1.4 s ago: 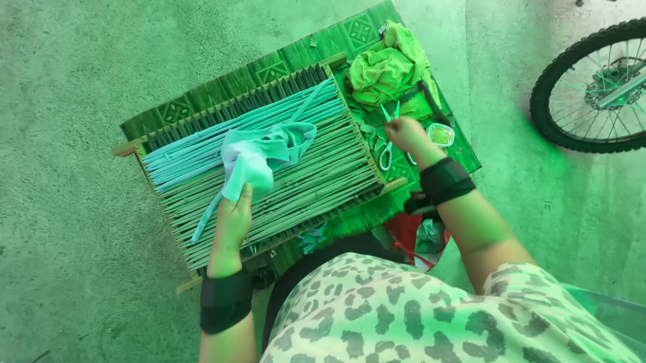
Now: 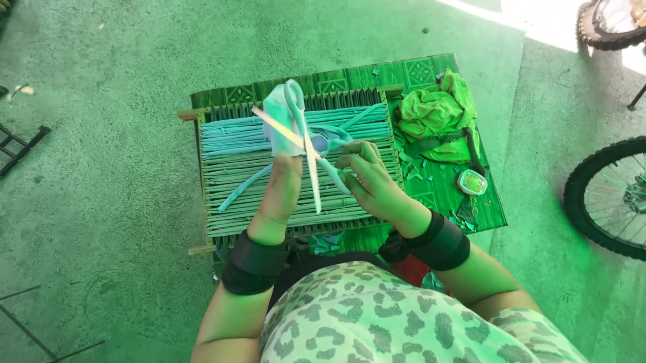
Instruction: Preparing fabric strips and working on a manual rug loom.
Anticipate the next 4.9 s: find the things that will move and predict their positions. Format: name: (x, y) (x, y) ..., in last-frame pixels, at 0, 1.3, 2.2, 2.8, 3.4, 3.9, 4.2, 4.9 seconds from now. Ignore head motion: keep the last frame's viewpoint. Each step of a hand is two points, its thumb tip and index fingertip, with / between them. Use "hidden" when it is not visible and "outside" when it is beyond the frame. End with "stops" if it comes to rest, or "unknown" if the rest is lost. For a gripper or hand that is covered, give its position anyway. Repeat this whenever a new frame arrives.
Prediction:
white-handled scissors: (307, 147) (354, 185) (356, 166) (357, 164) (362, 180) (363, 176) (363, 176) (371, 190)
light blue fabric piece: (288, 123) (278, 82) (284, 115) (284, 113) (283, 111) (297, 117) (294, 116) (311, 120)
left hand: (302, 154)/(305, 120) (322, 104)/(307, 66) (322, 127)/(317, 114) (321, 119)/(312, 104) (317, 138)/(298, 103) (334, 149)/(322, 119) (321, 139)/(310, 112) (323, 163)/(323, 106)
right hand: (344, 181)/(337, 164) (367, 215)/(348, 198) (363, 199)/(352, 185) (359, 194)/(356, 189) (366, 209)/(364, 203) (375, 209)/(362, 196) (370, 207)/(364, 202) (384, 227)/(380, 217)

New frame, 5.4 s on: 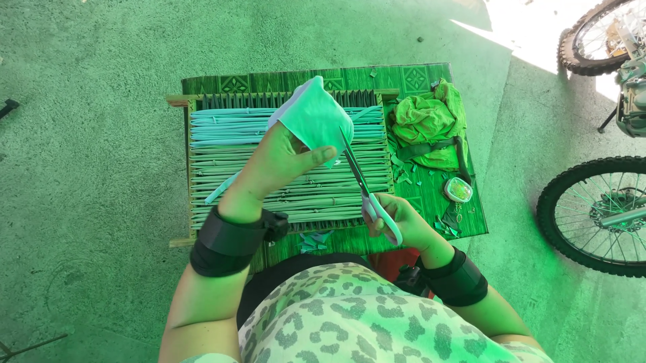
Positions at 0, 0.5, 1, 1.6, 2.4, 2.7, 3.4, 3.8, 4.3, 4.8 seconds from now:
white-handled scissors: (367, 194) (363, 175) (362, 180) (361, 198) (358, 190) (359, 175) (361, 193) stops
left hand: (336, 154)/(327, 95) (347, 136)/(337, 123) (313, 128)/(309, 100) (316, 155)/(318, 111) (331, 170)/(337, 139) (318, 128)/(324, 106) (322, 144)/(309, 95) (325, 166)/(306, 101) (311, 136)/(310, 116) (331, 153)/(318, 118)
right hand: (371, 226)/(366, 217) (369, 209)/(354, 192) (362, 211)/(363, 207) (373, 231)/(364, 222) (368, 221)/(358, 213) (362, 203)/(361, 201) (363, 220)/(364, 216) (375, 223)/(359, 211) (365, 219)/(365, 214) (371, 220)/(362, 212)

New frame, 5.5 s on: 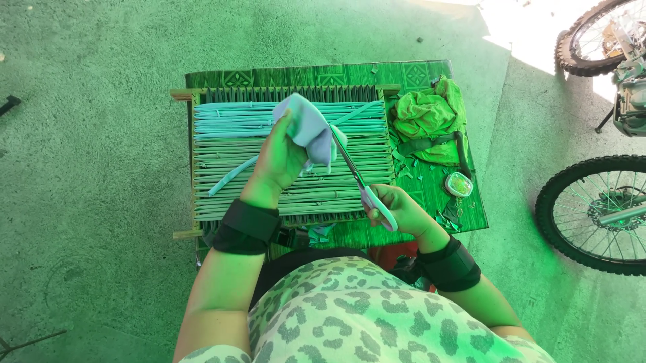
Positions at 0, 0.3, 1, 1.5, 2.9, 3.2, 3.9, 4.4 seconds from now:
light blue fabric piece: (309, 129) (276, 90) (299, 121) (312, 121) (320, 131) (325, 136) (307, 132) (308, 125)
left hand: (287, 109)/(309, 104) (245, 104)/(283, 72) (254, 97)/(303, 92) (290, 100)/(315, 93) (345, 177)/(345, 140) (351, 180)/(350, 145) (290, 118)/(311, 125) (300, 131)/(310, 108)
right hand: (368, 216)/(366, 208) (375, 216)/(378, 208) (373, 220)/(373, 211) (371, 220)/(374, 213) (381, 210)/(364, 202) (377, 205)/(360, 195) (365, 211)/(366, 208) (374, 206)/(353, 200)

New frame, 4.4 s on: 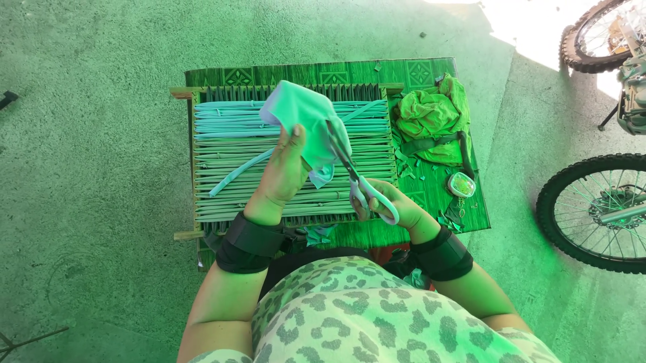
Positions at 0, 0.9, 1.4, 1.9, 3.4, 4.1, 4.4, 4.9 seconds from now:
white-handled scissors: (356, 178) (357, 170) (364, 183) (362, 193) (375, 161) (377, 153) (365, 195) (365, 193)
light blue fabric piece: (308, 123) (317, 133) (320, 141) (302, 116) (304, 126) (319, 141) (307, 128) (309, 135)
left hand: (300, 129)/(310, 105) (314, 140)/(332, 121) (308, 128)/(306, 115) (272, 108)/(307, 96) (311, 124)/(318, 117) (311, 131)/(320, 116) (315, 137)/(319, 114) (321, 148)/(328, 125)
right hand: (374, 205)/(353, 199) (372, 199)/(355, 195) (374, 213)/(366, 203) (369, 222)/(372, 213) (364, 189)/(364, 177) (368, 184)/(370, 166) (374, 226)/(368, 209) (376, 224)/(365, 208)

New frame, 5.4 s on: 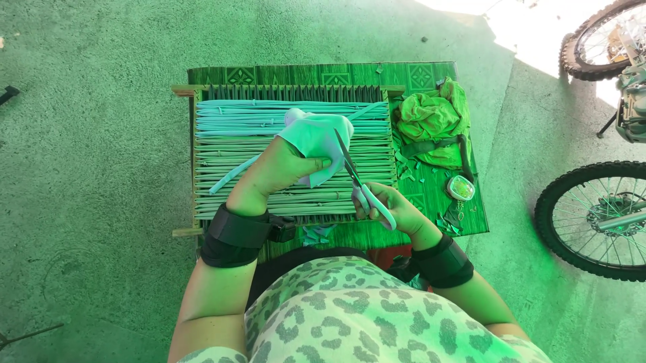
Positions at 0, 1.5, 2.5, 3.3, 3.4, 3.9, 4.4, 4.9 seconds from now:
white-handled scissors: (358, 185) (361, 190) (351, 172) (354, 173) (354, 173) (352, 189) (356, 176) (359, 173)
light blue fabric piece: (317, 139) (312, 127) (310, 128) (307, 133) (306, 132) (301, 143) (321, 136) (320, 133)
left hand: (326, 165)/(333, 129) (294, 112)/(314, 109) (328, 155)/(322, 115) (311, 140)/(307, 107) (295, 134)/(301, 105) (290, 125)/(299, 115) (311, 131)/(326, 115) (309, 130)/(322, 112)
right hand: (370, 217)/(354, 201) (372, 219)/(361, 208) (365, 201)/(350, 194) (362, 200)/(355, 193) (361, 202)/(359, 196) (361, 219)/(362, 210) (367, 206)/(354, 196) (375, 204)/(356, 196)

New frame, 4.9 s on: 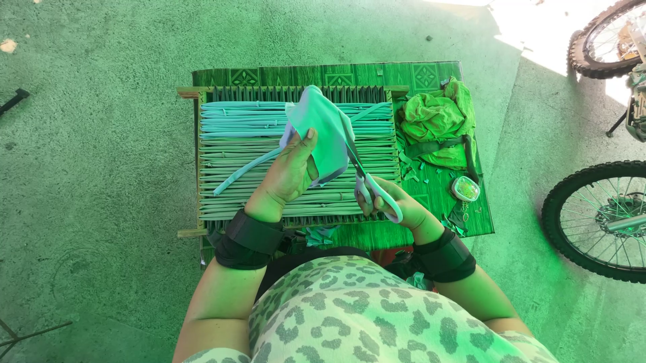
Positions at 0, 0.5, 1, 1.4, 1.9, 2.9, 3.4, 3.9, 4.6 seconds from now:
white-handled scissors: (361, 172) (360, 171) (363, 167) (361, 180) (362, 178) (363, 173) (360, 176) (362, 181) (367, 134)
light blue fabric piece: (322, 133) (328, 138) (331, 141) (313, 144) (322, 146) (328, 148) (324, 145) (319, 156) (323, 136)
left hand: (311, 130)/(324, 111) (318, 137)/(331, 116) (330, 147)/(346, 136) (317, 124)/(322, 109) (336, 152)/(335, 146) (343, 170)/(344, 120) (339, 165)/(339, 128) (324, 153)/(332, 137) (345, 155)/(350, 146)
right hand: (377, 204)/(358, 196) (367, 202)/(364, 196) (371, 194)/(362, 191) (364, 206)/(367, 202) (370, 206)/(367, 200) (380, 199)/(363, 198) (364, 202)/(365, 198) (377, 207)/(364, 202) (344, 170)/(349, 143)

